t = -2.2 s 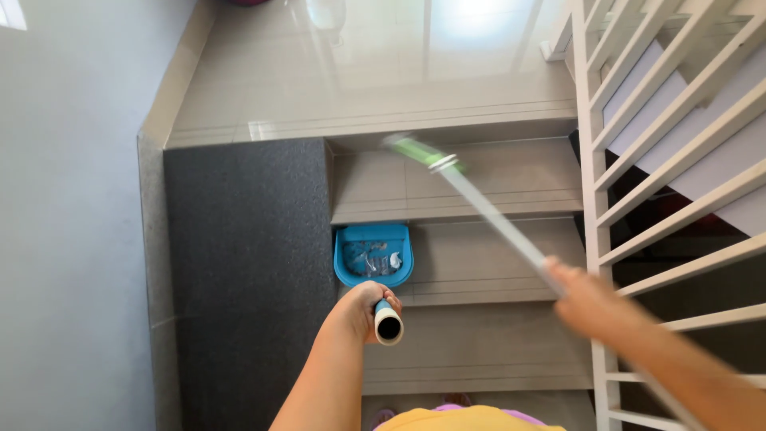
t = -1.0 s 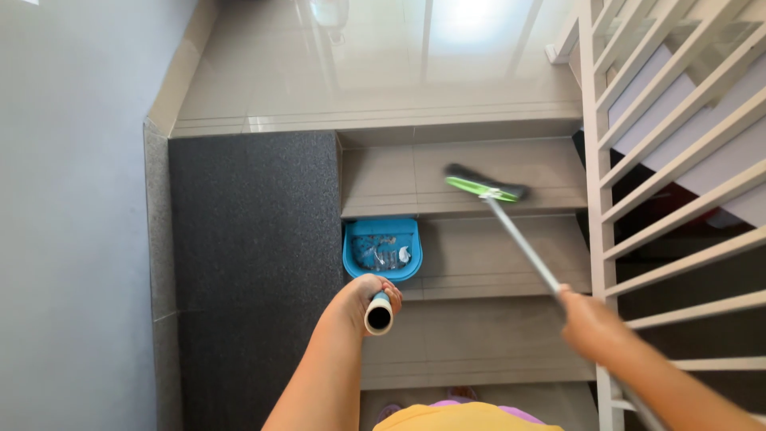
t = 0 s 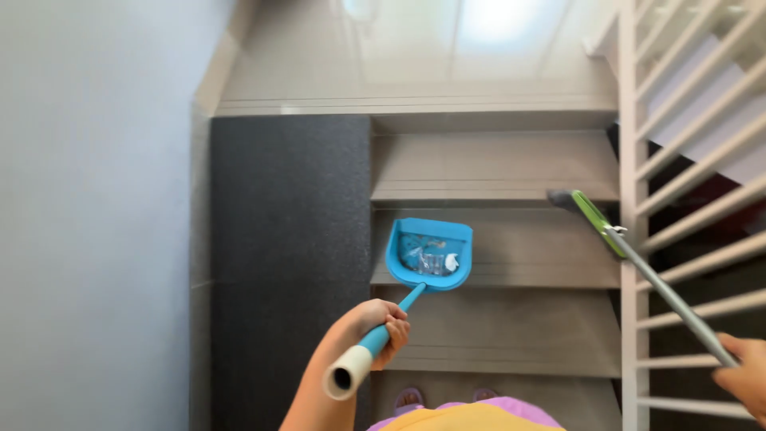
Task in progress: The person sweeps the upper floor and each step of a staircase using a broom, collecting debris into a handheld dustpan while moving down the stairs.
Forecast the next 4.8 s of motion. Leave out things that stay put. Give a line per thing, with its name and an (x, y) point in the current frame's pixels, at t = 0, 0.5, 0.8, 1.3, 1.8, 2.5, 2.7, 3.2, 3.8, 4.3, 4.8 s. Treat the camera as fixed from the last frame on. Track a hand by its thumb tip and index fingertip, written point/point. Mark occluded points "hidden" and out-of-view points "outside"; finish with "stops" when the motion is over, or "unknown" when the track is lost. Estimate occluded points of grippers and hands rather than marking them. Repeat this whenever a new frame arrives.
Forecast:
green broom with gray handle: (606, 230) (578, 225) (546, 236) (458, 233) (430, 250) (399, 223) (414, 175) (396, 198) (389, 217) (394, 257) (393, 258)
blue long-handled dustpan: (429, 257) (420, 264) (393, 262) (387, 224) (363, 220) (341, 297) (371, 302) (399, 316) (378, 304) (384, 305) (380, 319)
left hand: (402, 314)/(397, 317) (369, 332)/(370, 339) (350, 329)/(351, 333) (327, 293)/(324, 300) (314, 291)/(321, 308) (296, 415)/outside (337, 412)/outside (364, 392)/(369, 411) (375, 370)/(380, 381) (379, 371)/(380, 380) (382, 372)/(382, 380)
right hand: (703, 377)/(696, 340) (662, 321)/(655, 301) (629, 320)/(619, 306) (557, 358)/(546, 316) (530, 366)/(514, 329) (538, 300)/(513, 269) (519, 249)/(506, 228) (519, 262)/(500, 243) (515, 291)/(494, 268) (542, 369)/(512, 331) (495, 366)/(477, 333)

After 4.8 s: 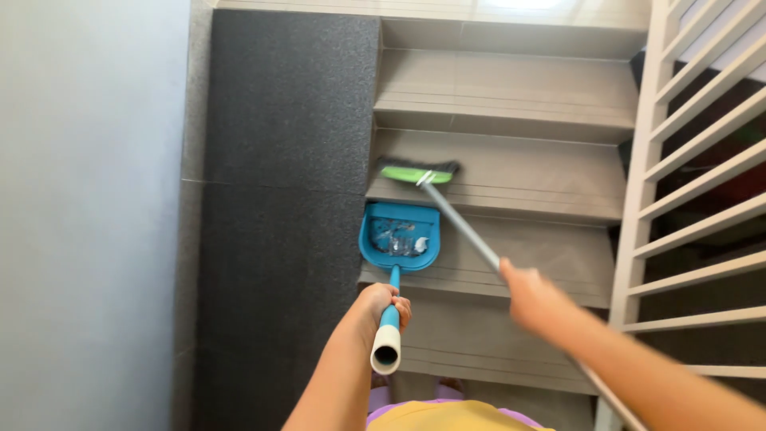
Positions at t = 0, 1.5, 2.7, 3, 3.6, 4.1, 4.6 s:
green broom with gray handle: (421, 176) (422, 197) (431, 177) (413, 165) (422, 141) (414, 180) (423, 177)
blue long-handled dustpan: (400, 239) (399, 247) (401, 239) (402, 235) (401, 224) (397, 219) (405, 219)
left hand: (396, 293)/(397, 298) (400, 296)/(404, 303) (399, 304)/(397, 312) (399, 302)/(399, 308) (402, 281)/(406, 289) (401, 282)/(412, 289) (408, 279)/(412, 286)
right hand: (519, 293)/(501, 261) (573, 362)/(544, 306) (529, 297)/(513, 266) (513, 272)/(507, 253) (492, 218)/(489, 199) (539, 294)/(508, 252) (517, 303)/(494, 260)

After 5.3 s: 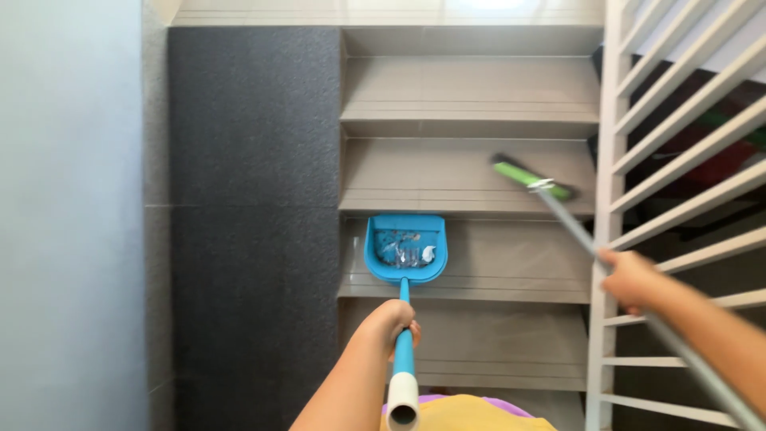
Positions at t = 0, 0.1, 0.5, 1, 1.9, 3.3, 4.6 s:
green broom with gray handle: (536, 183) (490, 185) (414, 195) (429, 219) (507, 152) (402, 189) (408, 114)
blue long-handled dustpan: (406, 251) (404, 251) (404, 256) (406, 256) (411, 252) (385, 248) (367, 162)
left hand: (402, 314)/(410, 322) (407, 313)/(415, 321) (412, 308)/(416, 313) (415, 308)/(415, 314) (412, 314)/(413, 320) (388, 314)/(395, 323) (377, 223)/(383, 229)
right hand: (606, 281)/(597, 251) (571, 300)/(560, 259) (538, 330)/(507, 282) (555, 363)/(523, 309) (595, 268)/(584, 231) (533, 322)/(507, 273) (528, 221)/(501, 182)

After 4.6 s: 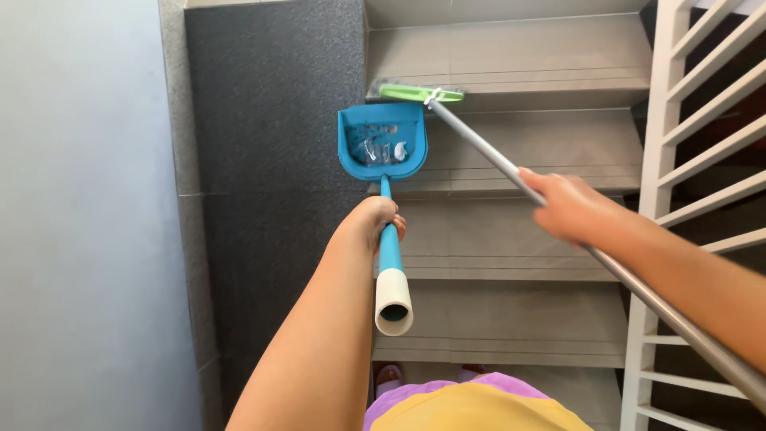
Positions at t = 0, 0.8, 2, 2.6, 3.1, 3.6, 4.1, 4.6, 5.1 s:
green broom with gray handle: (426, 95) (491, 210) (467, 223) (554, 194) (619, 175) (553, 159) (607, 161) (462, 157) (458, 183)
blue long-handled dustpan: (382, 145) (411, 252) (416, 253) (461, 235) (494, 264) (476, 270) (461, 279) (453, 267) (447, 264)
left hand: (390, 209)/(396, 215) (351, 353)/(352, 368) (383, 335)/(382, 349) (440, 322)/(441, 335) (485, 363)/(489, 379) (468, 360)/(475, 377) (453, 352)/(458, 359) (456, 337)/(462, 346) (456, 333)/(462, 343)
right hand: (551, 212)/(524, 169) (563, 360)/(563, 310) (503, 344)/(505, 316) (619, 312)/(618, 285) (686, 278)/(678, 263) (650, 288)/(646, 251) (674, 283)/(663, 253) (570, 270)/(550, 235) (619, 326)/(587, 277)

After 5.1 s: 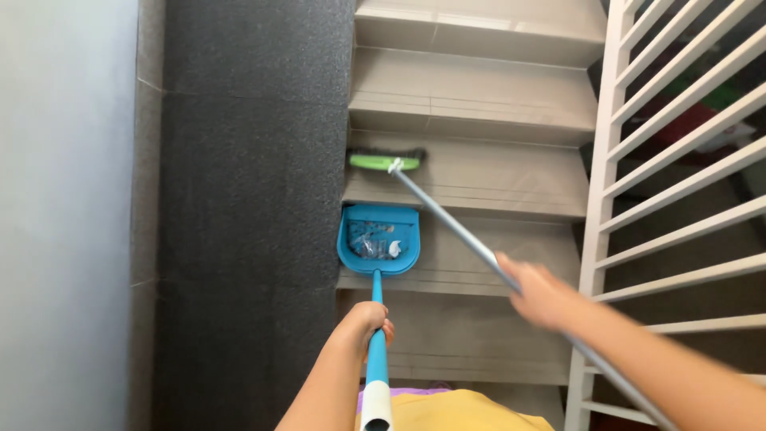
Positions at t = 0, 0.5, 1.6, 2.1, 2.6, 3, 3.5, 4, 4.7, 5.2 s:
green broom with gray handle: (390, 163) (394, 145) (466, 181) (434, 166) (535, 169) (490, 160) (459, 187) (553, 172) (566, 198) (524, 250)
blue long-handled dustpan: (378, 242) (384, 239) (378, 250) (405, 240) (450, 235) (458, 232) (457, 234) (465, 231) (420, 250) (392, 254)
left hand: (383, 308)/(387, 316) (385, 298)/(387, 306) (386, 314)/(392, 322) (405, 304)/(410, 311) (446, 293)/(451, 298) (460, 291)/(462, 297) (456, 290)/(458, 296) (458, 291)/(460, 299) (404, 312)/(403, 320) (371, 320)/(371, 330)
right hand: (519, 292)/(496, 252) (486, 253)/(475, 221) (551, 312)/(542, 269) (559, 350)/(547, 297) (598, 306)/(595, 270) (600, 354)/(587, 299) (569, 369)/(549, 311) (616, 329)/(607, 284) (638, 384)/(641, 335) (586, 421)/(582, 378)

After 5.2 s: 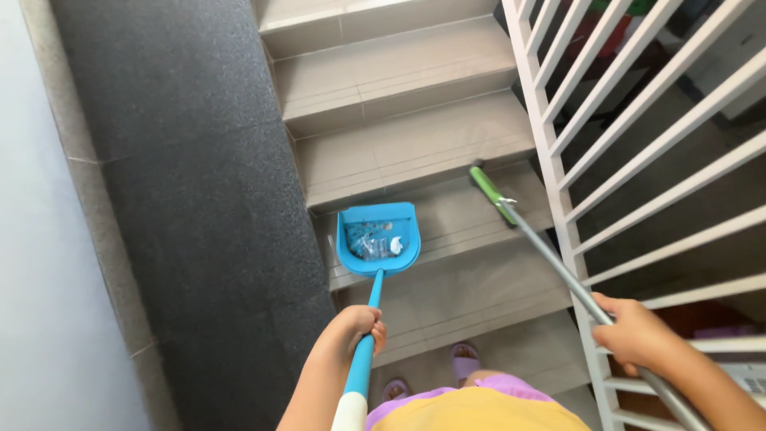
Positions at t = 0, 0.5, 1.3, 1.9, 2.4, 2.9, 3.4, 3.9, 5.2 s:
green broom with gray handle: (498, 200) (452, 199) (505, 154) (438, 128) (370, 124) (331, 109) (315, 95) (318, 132) (327, 180)
blue long-handled dustpan: (378, 242) (370, 236) (377, 220) (344, 236) (335, 232) (331, 217) (336, 219) (323, 223) (330, 234)
left hand: (377, 311)/(380, 319) (368, 314)/(367, 323) (384, 310)/(389, 320) (360, 316)/(365, 332) (345, 320)/(351, 329) (343, 299)/(350, 306) (349, 294)/(353, 302) stops
right hand: (598, 333)/(583, 298) (543, 350)/(537, 302) (601, 258)/(584, 226) (565, 240)/(544, 205) (481, 205)/(460, 177) (431, 185)/(414, 165) (427, 164)/(405, 142) (479, 207)/(447, 181) (522, 286)/(480, 246)

